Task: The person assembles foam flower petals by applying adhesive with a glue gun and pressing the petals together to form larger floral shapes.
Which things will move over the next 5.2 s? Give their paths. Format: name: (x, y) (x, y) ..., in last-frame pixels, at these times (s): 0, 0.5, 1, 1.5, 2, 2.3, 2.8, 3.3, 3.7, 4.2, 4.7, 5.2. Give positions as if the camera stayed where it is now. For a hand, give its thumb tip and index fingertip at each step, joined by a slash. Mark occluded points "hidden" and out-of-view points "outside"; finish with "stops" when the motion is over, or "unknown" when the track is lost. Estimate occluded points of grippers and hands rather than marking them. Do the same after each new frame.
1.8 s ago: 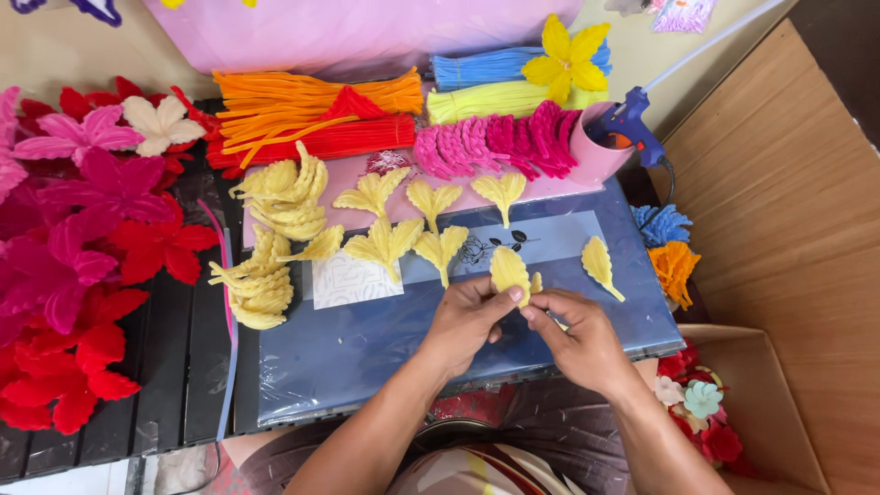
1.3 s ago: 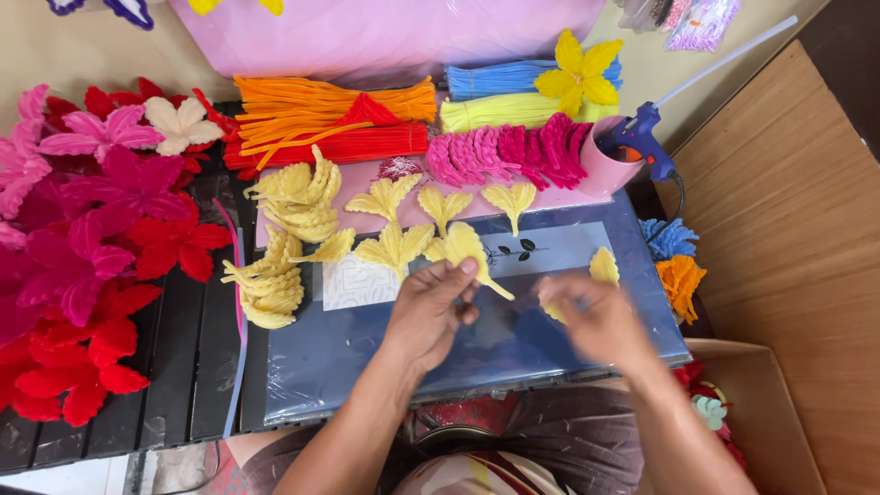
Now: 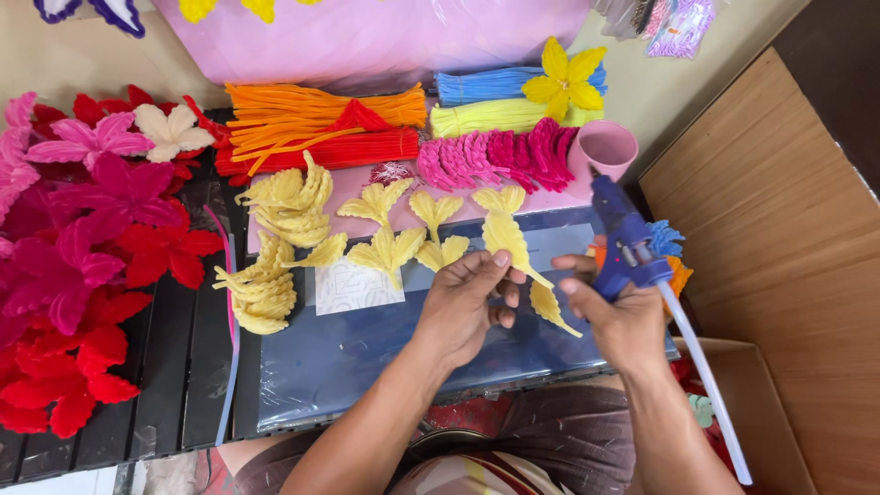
yellow petal: (507, 243) (493, 237) (476, 228) (477, 228) (476, 229) (473, 226) (466, 221) (459, 216) (454, 214) (397, 203) (398, 226) (419, 234)
blue hot glue gun: (623, 237) (616, 244) (590, 279) (583, 276) (581, 275) (581, 275) (578, 280) (577, 281) (577, 282) (671, 170) (625, 128) (616, 143)
left hand: (507, 253)/(514, 270) (494, 250)/(501, 264) (475, 242)/(480, 257) (477, 243)/(482, 261) (475, 244)/(480, 261) (473, 243)/(480, 259) (465, 237)/(472, 251) (458, 231)/(466, 247) (455, 230)/(458, 246) (397, 231)/(402, 238) (398, 252)/(402, 257) (416, 248)/(423, 262)
right hand: (563, 284)/(585, 245) (576, 274)/(583, 245) (602, 295)/(557, 298) (590, 288)/(555, 304) (587, 286)/(557, 311) (588, 288)/(560, 313) (584, 293)/(563, 321) (582, 293)/(563, 320) (578, 290)/(556, 317) (663, 183)/(670, 210) (621, 132)/(639, 163) (562, 272)/(580, 287)

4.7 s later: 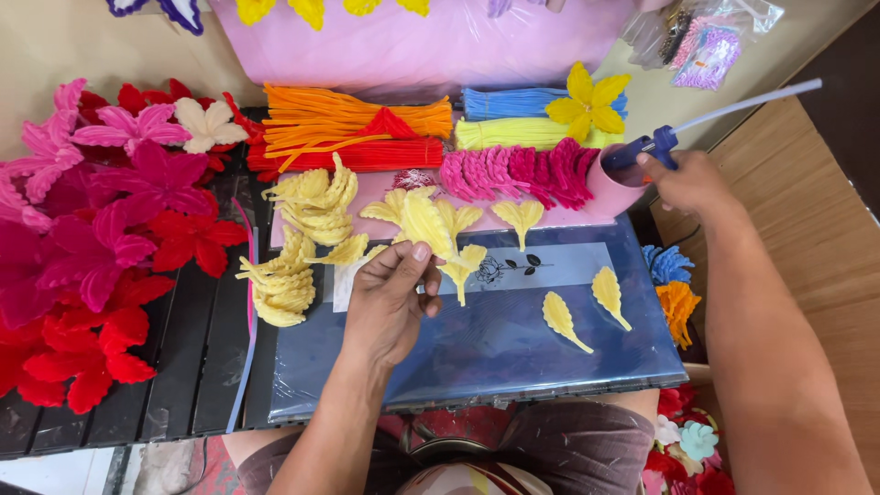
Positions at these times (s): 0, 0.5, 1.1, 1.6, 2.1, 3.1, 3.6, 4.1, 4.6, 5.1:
yellow petal: (426, 227) (444, 237) (473, 251) (475, 249) (476, 246) (479, 244) stops
yellow petal: (560, 316) (560, 316) (536, 257) (532, 249) (524, 246) (519, 245) (520, 244) stops
left hand: (425, 251)/(428, 257) (441, 249)/(446, 263) (471, 263)/(470, 278) (472, 262)/(472, 276) (473, 261)/(475, 274) (477, 262)/(480, 275) stops
right hand: (640, 154)/(656, 185) (577, 284)/(593, 301) (549, 266)/(539, 272) (544, 254)/(533, 252) (534, 254)/(524, 249) (529, 260)/(521, 249) (520, 266)/(516, 249) (525, 265)/(522, 250) (525, 265)/(523, 248) (522, 266)/(519, 259)

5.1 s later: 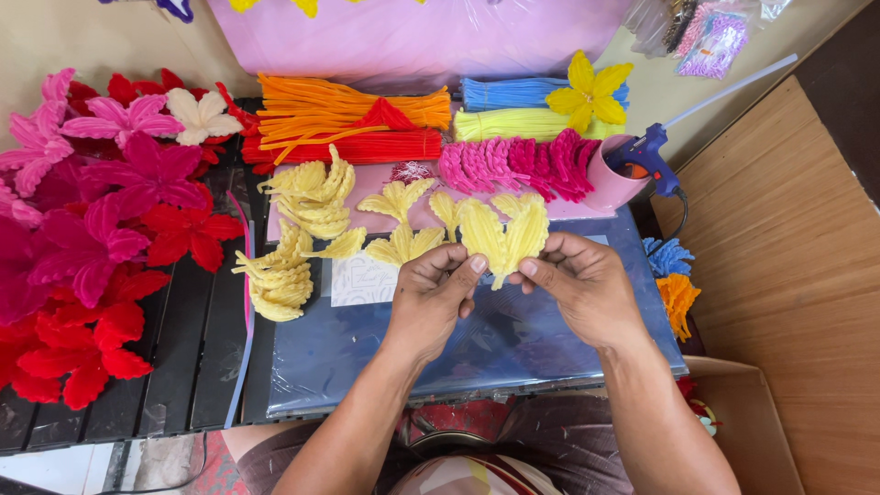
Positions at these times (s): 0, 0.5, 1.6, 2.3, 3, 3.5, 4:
yellow petal: (481, 237) (483, 242) (489, 289) stops
yellow petal: (525, 237) (523, 241) (518, 287) stops
left hand: (481, 259)/(484, 271) (481, 263)/(485, 274) (487, 308)/(491, 317) stops
right hand: (522, 262)/(519, 255) (523, 264)/(520, 256) (524, 310)/(521, 308) stops

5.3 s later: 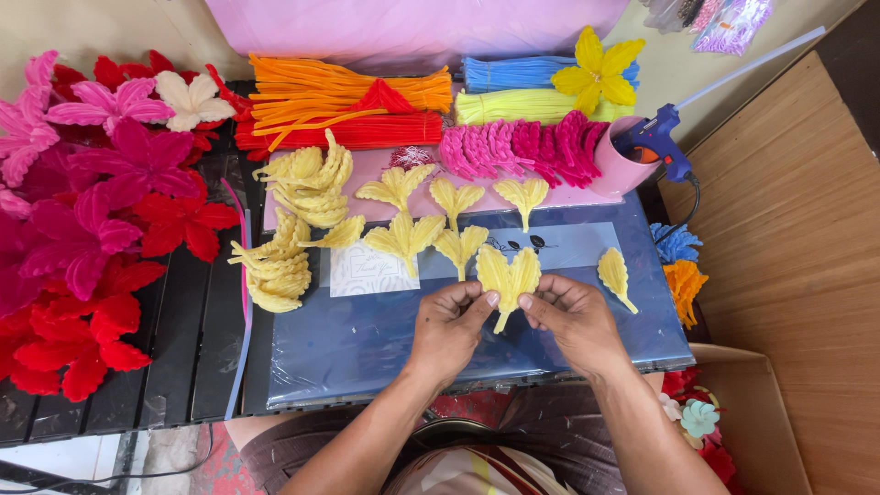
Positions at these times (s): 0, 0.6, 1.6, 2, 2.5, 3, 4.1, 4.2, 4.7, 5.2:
yellow petal: (494, 275) (497, 276) (509, 271) (517, 271) (526, 266) (549, 252) (531, 272) stops
yellow petal: (523, 276) (525, 277) (535, 274) (542, 273) (557, 266) (578, 248) (555, 269) stops
yellow two-petal piece: (523, 197) (523, 197) (523, 197) (523, 197) (523, 197) (523, 197) (524, 196) (521, 206) (478, 235) (371, 223)
left hand: (489, 295)/(494, 301) (497, 293)/(501, 297) (504, 289)/(508, 292) (512, 286)/(515, 291) (521, 285)/(526, 290) (586, 414)/(571, 338) (505, 298)/(511, 295) (490, 270)/(494, 275) (473, 240)/(472, 248) (368, 229)/(360, 247)
right hand: (523, 298)/(523, 297) (527, 298)/(526, 296) (531, 295)/(531, 295) (537, 296)/(535, 295) (555, 288)/(555, 286) (578, 263)/(582, 259) (550, 187)/(547, 194) (550, 197)/(545, 203) (518, 292)/(504, 281) (871, 169)/(877, 166)

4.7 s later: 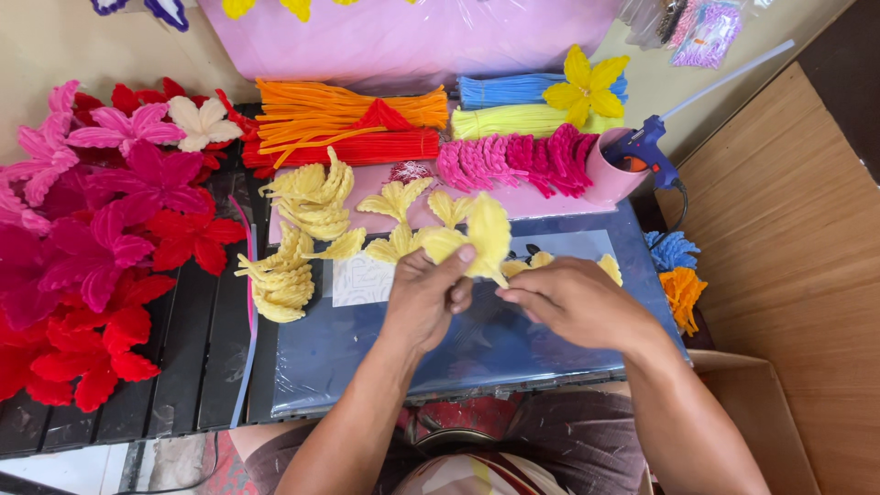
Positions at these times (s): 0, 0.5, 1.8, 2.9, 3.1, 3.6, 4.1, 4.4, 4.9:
blue hot glue gun: (643, 148) (643, 148) (769, 258) (630, 295) (629, 294) (622, 295) (614, 298) (612, 297) (611, 291)
yellow two-petal piece: (473, 242) (372, 233) (475, 235) (507, 237) (507, 237) (502, 233) (491, 228) (483, 225) (472, 221)
left hand: (469, 248)/(468, 255) (369, 239)/(361, 256) (457, 250)/(456, 258) (485, 253)/(470, 270) (485, 253)/(468, 273) (481, 251)/(467, 270) (471, 247)/(463, 260) (463, 246)/(460, 252) (454, 245)/(442, 257)
right hand: (513, 296)/(499, 286) (856, 173)/(862, 170) (761, 287)/(708, 263) (624, 317)/(596, 321) (625, 318)/(599, 323) (617, 319)/(598, 330) (609, 318)/(589, 327) (609, 318)/(585, 322) (608, 310)/(595, 321)

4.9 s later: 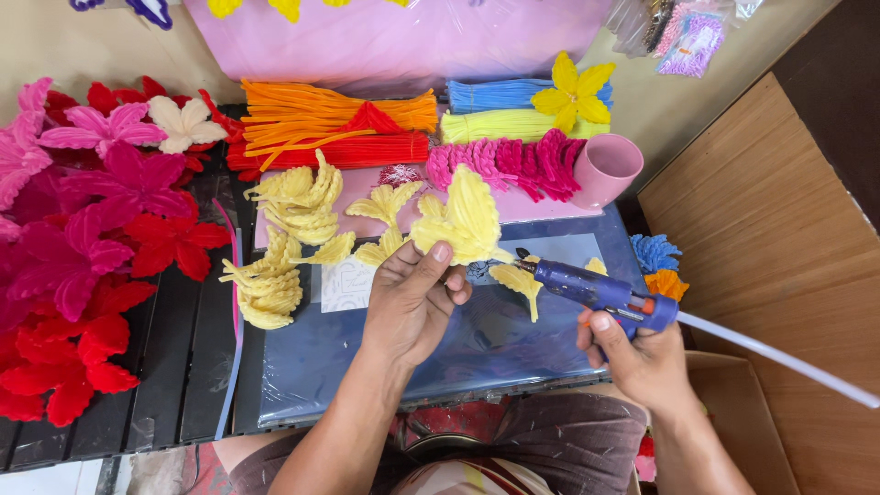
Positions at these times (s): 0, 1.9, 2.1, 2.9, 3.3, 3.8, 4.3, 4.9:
yellow petal: (595, 268) (595, 268) (595, 268) (574, 246) (547, 236) (534, 231) stops
blue hot glue gun: (601, 294) (629, 151) stops
yellow two-petal piece: (463, 226) (372, 227) (369, 234) (465, 244) stops
left hand: (445, 249)/(433, 261) (358, 252)/(354, 261) (358, 255)/(354, 260) (453, 269)/(457, 272) stops
right hand: (597, 313)/(584, 324) (847, 303)/(843, 277) (800, 287)/(788, 277) (572, 268)/(558, 269) (546, 257)/(537, 268) (538, 254)/(531, 264) stops

